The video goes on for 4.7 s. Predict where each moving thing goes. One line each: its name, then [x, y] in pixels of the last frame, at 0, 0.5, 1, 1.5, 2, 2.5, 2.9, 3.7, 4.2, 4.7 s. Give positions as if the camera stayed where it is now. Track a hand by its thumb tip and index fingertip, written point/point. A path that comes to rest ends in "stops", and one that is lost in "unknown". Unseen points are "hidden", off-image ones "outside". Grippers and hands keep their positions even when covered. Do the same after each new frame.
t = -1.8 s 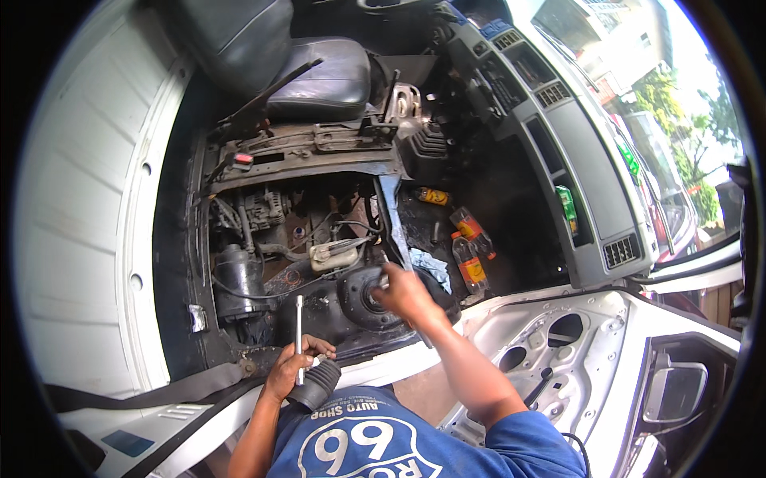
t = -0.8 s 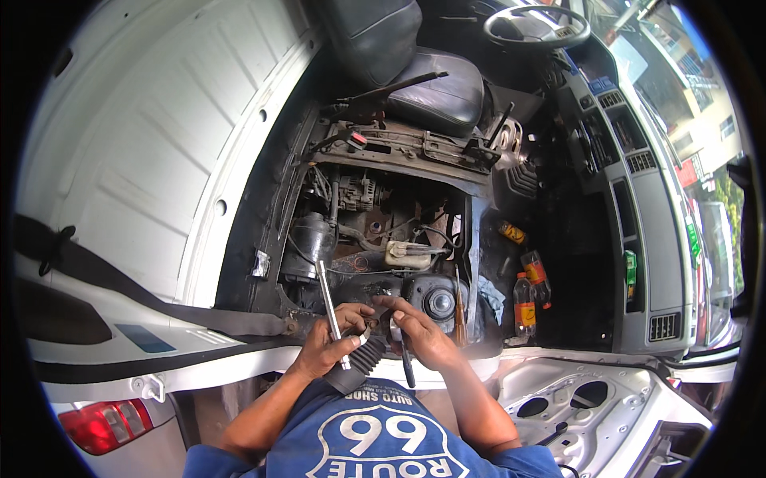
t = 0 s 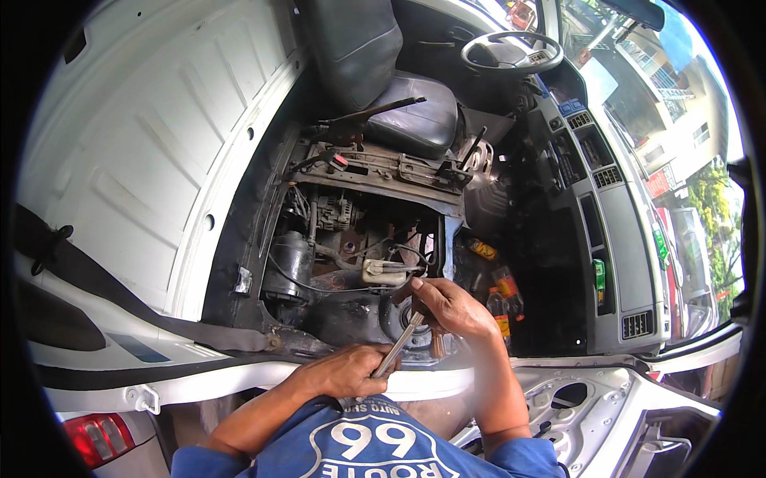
black ribbed rubber hose: [355, 385] [359, 391] [363, 398] [353, 383] [328, 360] [325, 340] [325, 326] [330, 313] [315, 322] [308, 336]
chrome socket extension bar: [399, 344] [400, 352] [384, 361] [422, 335] [399, 328] [376, 309] [371, 303] [374, 285] [376, 293] [377, 294]
metal ratchet wrench: [419, 308] [424, 325] [414, 326] [495, 320] [468, 328] [418, 359] [407, 363] [408, 358] [421, 363] [415, 363]
metal hose clamp: hidden hidden hidden [366, 349] [322, 325] [315, 304] [310, 291] [316, 273] [312, 289] [318, 290]
left hand: [384, 385]/[388, 373] [385, 390]/[400, 373] [385, 384]/[400, 376] [366, 351]/[372, 347] [328, 326]/[324, 315] [307, 304]/[301, 291] [302, 289]/[298, 277] [310, 274]/[302, 261] [314, 289]/[308, 267] [314, 274]/[322, 278]
right hand: [415, 280]/[403, 300] [413, 309]/[399, 318] [396, 322]/[389, 322] [462, 330]/[470, 325] [437, 324]/[443, 326] [423, 309]/[428, 320] [421, 305]/[425, 318] [424, 291]/[430, 306] [427, 291]/[425, 301] [415, 300]/[424, 308]

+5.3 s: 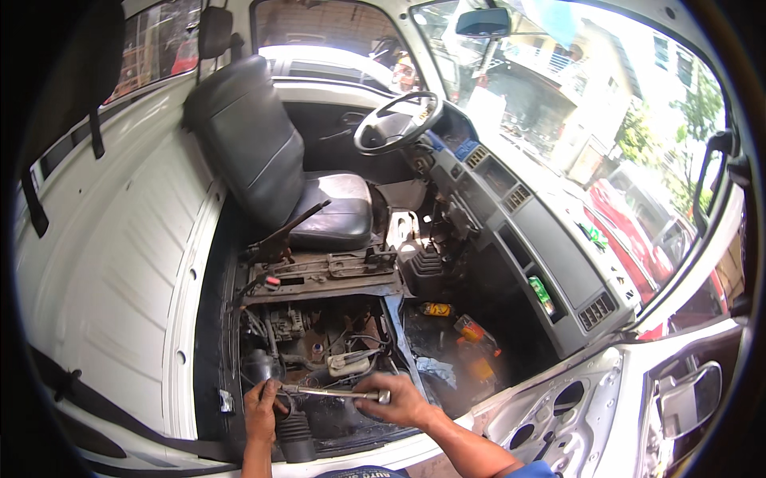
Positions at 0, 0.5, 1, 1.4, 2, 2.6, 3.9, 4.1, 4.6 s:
metal ratchet wrench: [383, 396] [385, 408] [387, 394] [386, 399] [385, 405] [387, 430] [386, 408] [391, 435] [394, 433]
left hand: [271, 380]/[280, 386] [274, 385]/[285, 390] [279, 384]/[291, 389] [285, 388]/[297, 394] [275, 386]/[288, 392] stops
right hand: [357, 402]/[353, 387] [364, 406]/[356, 395] [362, 393]/[363, 380] [365, 389]/[368, 383] [358, 407]/[356, 394] [364, 394]/[365, 391] [359, 403]/[355, 390] [371, 380]/[364, 384] [369, 378]/[361, 380]

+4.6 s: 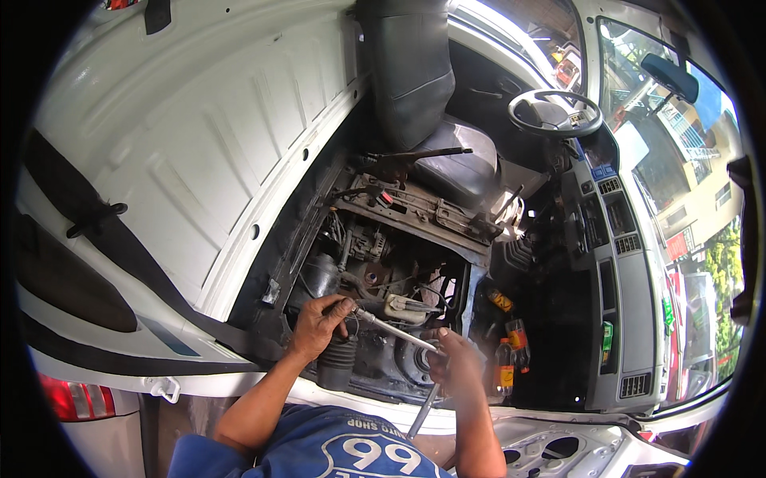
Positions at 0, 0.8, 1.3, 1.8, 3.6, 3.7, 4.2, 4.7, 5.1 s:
black ribbed rubber hose: [337, 358] [339, 360] [332, 352] [329, 345] [318, 384] [315, 388] [320, 370] [326, 366] [327, 365]
chrome socket extension bar: [401, 333] [399, 333] [393, 329] [384, 331] [379, 355] [381, 359] [383, 347] [387, 343] [390, 340]
metal ratchet wrench: [430, 400] [422, 396] [443, 352] [465, 341] [464, 350] [462, 351] [469, 335] [447, 346] [446, 357]
metal hose clamp: [349, 320] [349, 319] [336, 318] hidden [326, 340] [331, 342] [336, 328] [338, 322] [338, 320]
left hand: [350, 304]/[353, 311] [347, 302]/[351, 309] [337, 294]/[339, 305] [342, 299]/[350, 305] [322, 323]/[331, 327] [332, 320]/[339, 328] [339, 309]/[344, 313] [339, 307]/[346, 310] [339, 302]/[345, 305]
right hand: [439, 337]/[428, 335] [440, 330]/[427, 336] [423, 337]/[424, 321] [410, 350]/[413, 332] [416, 389]/[411, 362] [414, 395]/[412, 368] [412, 378]/[415, 359] [424, 365]/[419, 357] [429, 355]/[422, 356]

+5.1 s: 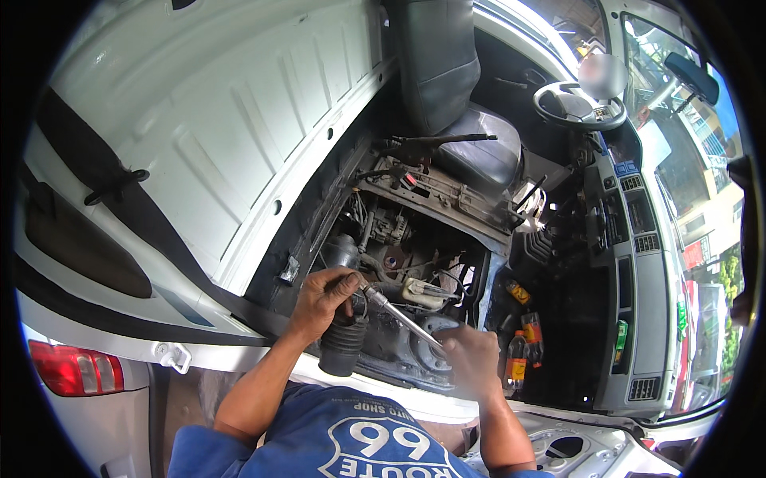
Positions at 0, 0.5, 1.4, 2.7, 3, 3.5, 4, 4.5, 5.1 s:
black ribbed rubber hose: [342, 343] [343, 341] [349, 335] [364, 330] [369, 319] [367, 321] [366, 316] [372, 314] [358, 330]
chrome socket extension bar: [407, 321] [413, 322] [418, 316] [425, 318] [434, 305] [440, 306] [430, 301] [432, 304] [415, 314]
metal ratchet wrench: [461, 342] [458, 357] [439, 369] [458, 363] [527, 320] [546, 317] [488, 349] [481, 362] [464, 365]
metal hose clamp: [357, 299] [356, 297] [366, 291] [378, 292] [384, 276] [383, 274] [378, 272] [383, 273] [372, 288]
left hand: [359, 280]/[365, 284] [361, 278]/[363, 283] [368, 276]/[370, 282] [380, 273]/[385, 278] [391, 256]/[388, 262] [393, 252]/[383, 260] [381, 251]/[379, 258] [386, 250]/[386, 257] [375, 264]/[372, 278]
right hand: [445, 339]/[438, 340] [449, 327]/[441, 336] [465, 315]/[448, 328] [466, 326]/[453, 330] [453, 337]/[455, 330] [454, 329]/[453, 323] [461, 309]/[448, 308] [455, 318]/[444, 320] [426, 353]/[431, 336]

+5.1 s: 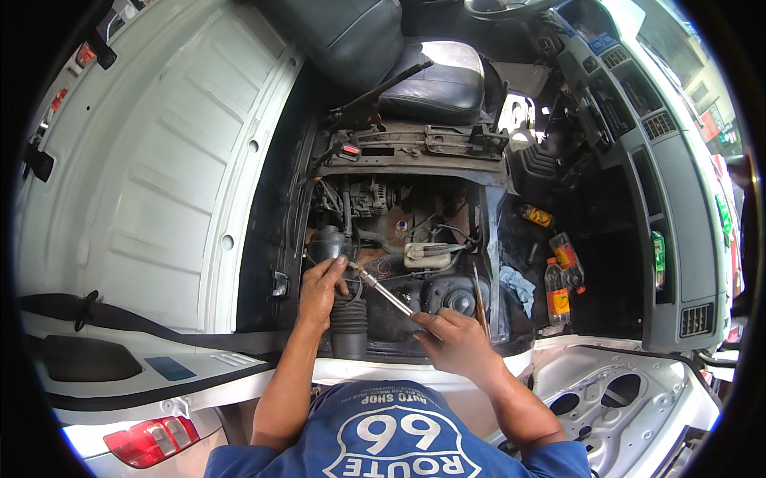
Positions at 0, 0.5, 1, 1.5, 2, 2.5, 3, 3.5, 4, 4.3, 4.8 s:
black ribbed rubber hose: [348, 326] [341, 330] [342, 340] [369, 363] [369, 349] [375, 354] [414, 322] [441, 307] [424, 306] [411, 305] [415, 318]
chrome socket extension bar: [391, 298] [394, 336] [410, 342] [421, 351] stops
metal ratchet wrench: [456, 344] [464, 337] [475, 340] [465, 348] stops
metal hose clamp: [349, 280] [336, 287] [340, 299] [385, 327] [385, 333] [385, 340] [424, 300] [455, 287] [441, 285] [433, 286] [427, 299]
metal hose clamp: hidden hidden hidden hidden hidden hidden hidden hidden [366, 312] [381, 327] [389, 369]
left hand: [341, 255]/[348, 268] [318, 264]/[335, 269] [325, 276]/[340, 283] [378, 293]/[396, 307] [382, 377]/[363, 321] [380, 358]/[374, 326] [367, 297]/[366, 293] [378, 290]/[370, 289] [360, 305]/[359, 296] [370, 317]/[376, 306] [393, 366]/[400, 367]
right hand: [420, 334]/[419, 316] [416, 365]/[408, 350] [428, 364]/[425, 346] [408, 326]/[394, 305] [400, 358]/[398, 342] [398, 364]/[388, 325] [430, 307]/[415, 295] [464, 290]/[448, 283] [447, 294]/[437, 279] [436, 291]/[434, 276] [429, 309]/[424, 288]

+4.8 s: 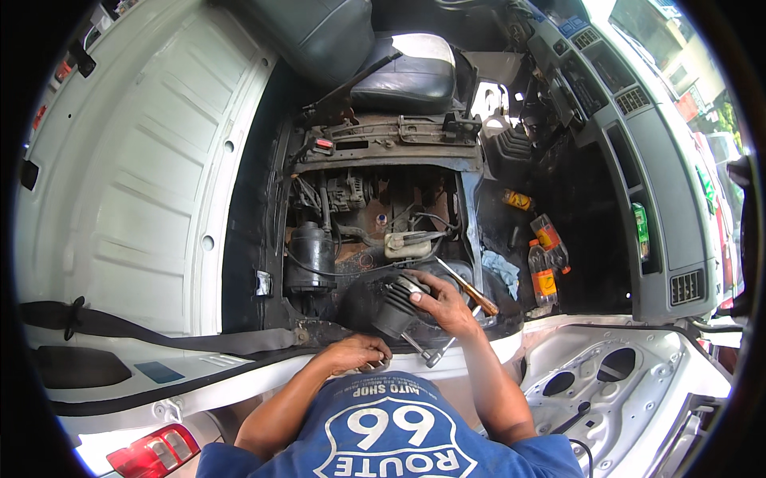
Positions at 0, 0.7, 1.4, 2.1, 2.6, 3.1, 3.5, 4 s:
black ribbed rubber hose: [399, 306] [387, 295] [374, 314] [378, 337] [352, 333] [345, 300] [352, 301] [358, 290]
metal hose clamp: [409, 286] [409, 276] [373, 305] [361, 325] [350, 334] [334, 302] [344, 302] [359, 290]
metal hose clamp: [378, 361] [356, 315] [387, 354] [382, 362] [375, 331] [368, 295] [377, 294] [382, 278]
left hand: [382, 357]/[389, 357] [357, 307]/[364, 299] [378, 333]/[396, 341] [370, 340]/[388, 347] [323, 311]/[369, 311] [311, 296]/[345, 283] [315, 292]/[338, 281] [354, 292]/[337, 273]
right hand: [412, 295]/[406, 275] [400, 291]/[408, 265] [375, 322]/[367, 283] [375, 339]/[355, 316] [371, 351]/[335, 312] [371, 319]/[374, 278] [377, 315]/[379, 291] [388, 297]/[393, 284]

